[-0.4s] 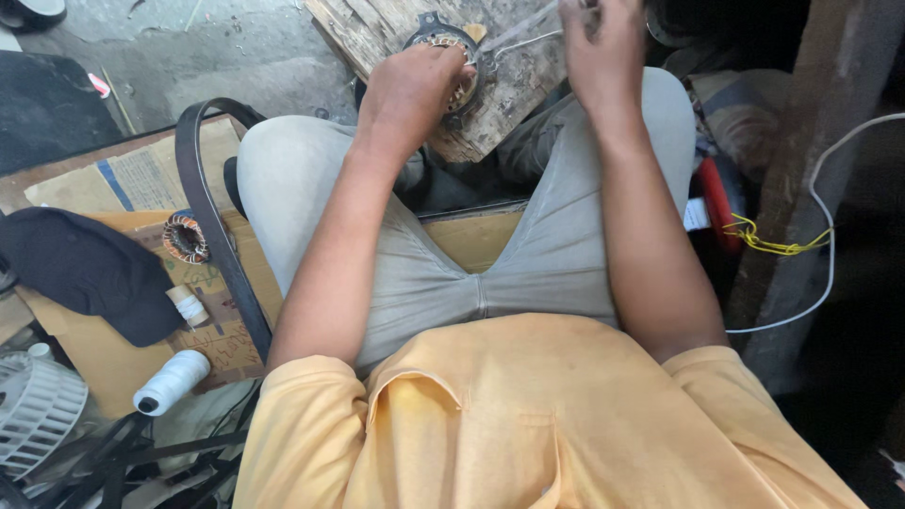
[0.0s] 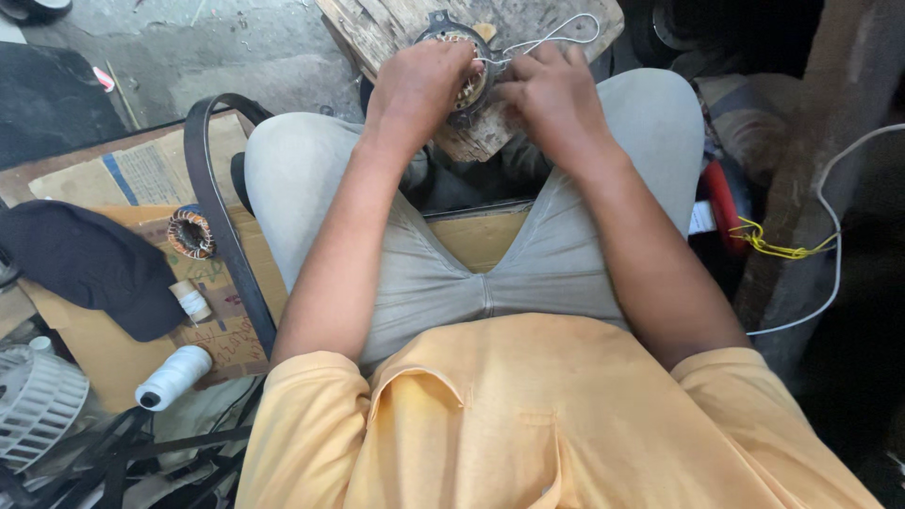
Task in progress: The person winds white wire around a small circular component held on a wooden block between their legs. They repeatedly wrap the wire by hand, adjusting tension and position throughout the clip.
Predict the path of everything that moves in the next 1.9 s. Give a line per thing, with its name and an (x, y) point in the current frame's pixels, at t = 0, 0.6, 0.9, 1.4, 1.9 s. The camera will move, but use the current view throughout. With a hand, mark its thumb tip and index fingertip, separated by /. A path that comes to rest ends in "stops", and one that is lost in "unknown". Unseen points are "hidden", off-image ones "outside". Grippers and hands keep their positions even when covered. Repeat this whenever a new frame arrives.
white wire: (547, 38) (539, 25) (527, 24) stops
left hand: (476, 65)/(460, 67) (452, 33)/(431, 39) (453, 38)/(431, 43) (456, 43)/(439, 46) (457, 49)/(440, 51)
right hand: (507, 110)/(498, 98) (495, 106)/(502, 93) (484, 75)/(490, 65) (470, 97)/(478, 89) (473, 95)/(475, 84)

